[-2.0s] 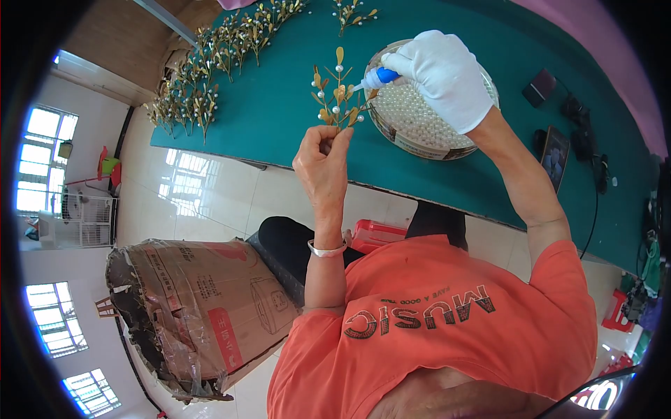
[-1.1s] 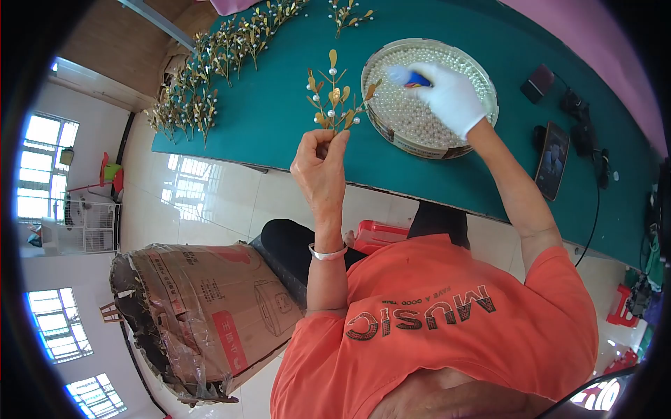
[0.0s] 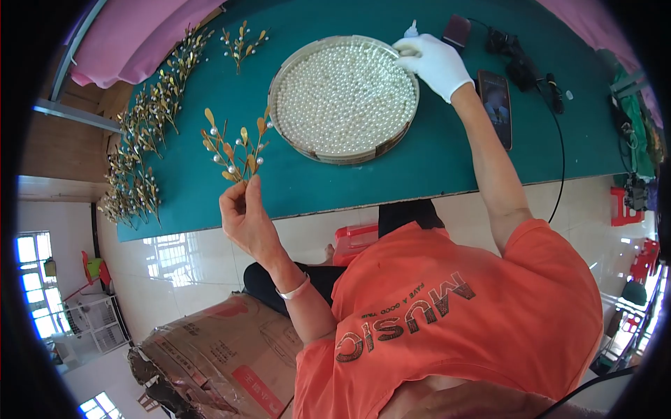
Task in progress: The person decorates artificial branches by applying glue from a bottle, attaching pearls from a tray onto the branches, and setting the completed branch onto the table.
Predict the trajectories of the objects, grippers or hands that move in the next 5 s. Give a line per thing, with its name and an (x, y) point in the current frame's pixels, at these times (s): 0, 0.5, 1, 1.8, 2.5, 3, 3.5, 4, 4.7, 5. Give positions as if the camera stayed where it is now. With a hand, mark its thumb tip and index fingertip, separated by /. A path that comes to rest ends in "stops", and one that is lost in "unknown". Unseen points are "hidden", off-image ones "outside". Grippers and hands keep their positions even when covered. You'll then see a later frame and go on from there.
gold-leaf branch with pearls: (237, 151) (233, 157) (235, 157) (243, 140) (264, 111) (270, 101) (268, 99) (264, 103) (260, 108) (274, 100)
left hand: (253, 179)/(249, 185) (253, 185)/(248, 191) (255, 186)/(251, 194) (264, 171)/(259, 181) (285, 148)/(275, 157) (293, 140)/(284, 146) (286, 134)/(278, 141) unknown
right hand: (402, 62)/(399, 47) (325, 120)/(309, 120) (329, 117)/(317, 119) (329, 98)/(322, 85) (353, 75)/(343, 67) (344, 74)/(339, 64) (336, 123)/(317, 110) (335, 128)/(333, 125) (337, 116)/(331, 108) (330, 95)/(323, 85)

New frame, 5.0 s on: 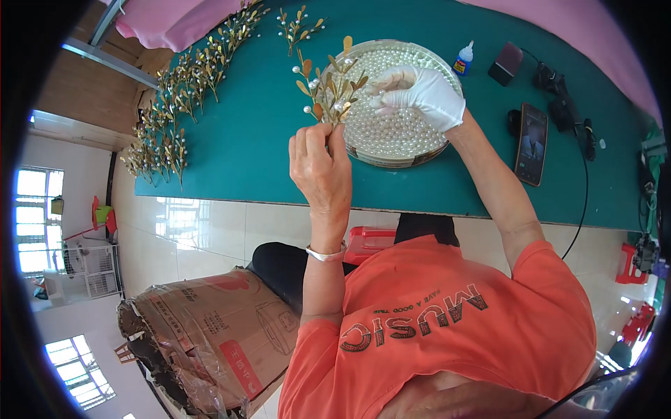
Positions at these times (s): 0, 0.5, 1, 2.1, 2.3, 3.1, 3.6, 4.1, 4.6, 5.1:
gold-leaf branch with pearls: (329, 90) hidden hidden (317, 91) (318, 92) (318, 91) (313, 94) (326, 91) (295, 88) (288, 92)
right hand: (384, 97)/(378, 86) (388, 85)/(383, 78) (384, 88)/(376, 75) (386, 130)/(379, 125) (395, 127)/(386, 120) (392, 124)/(383, 118) (380, 129)/(374, 126) (393, 102)/(386, 93) (374, 96)/(365, 80) (366, 114)/(362, 115)

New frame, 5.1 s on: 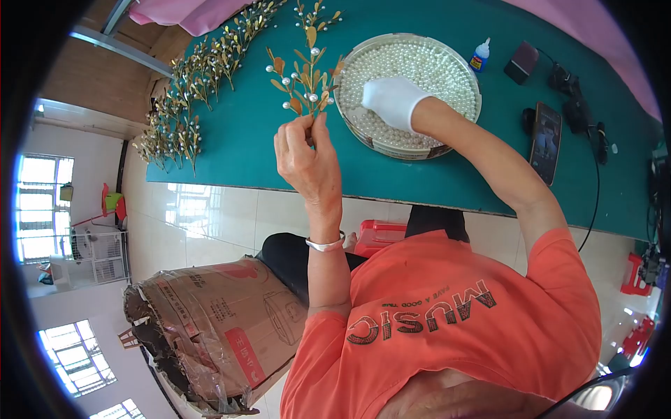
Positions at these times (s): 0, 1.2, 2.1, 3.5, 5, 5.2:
gold-leaf branch with pearls: (307, 80) (373, 69) (393, 71) (387, 73) (273, 28) (278, 26)
left hand: (323, 119)/(316, 125) (379, 110)/(373, 111) (391, 113)/(387, 112) (384, 115)/(378, 113) (283, 47)/(276, 50) (287, 41)/(278, 46)
right hand: (383, 106)/(379, 106) (404, 89)/(399, 73) (412, 86)/(412, 74) (410, 90)/(407, 74) (427, 64)/(430, 45) (428, 64)/(431, 46)

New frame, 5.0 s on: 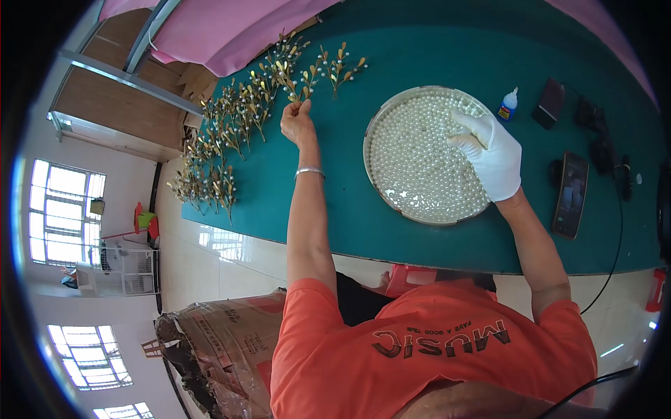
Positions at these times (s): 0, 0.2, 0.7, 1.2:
gold-leaf branch with pearls: (298, 82) (303, 77) (320, 66) (323, 67)
gold-leaf branch with pearls: (340, 70) (340, 70) (348, 66) (357, 66)
left hand: (310, 101)/(304, 105) (314, 94)/(305, 98) (332, 86)/(317, 87) (335, 86)/(320, 86)

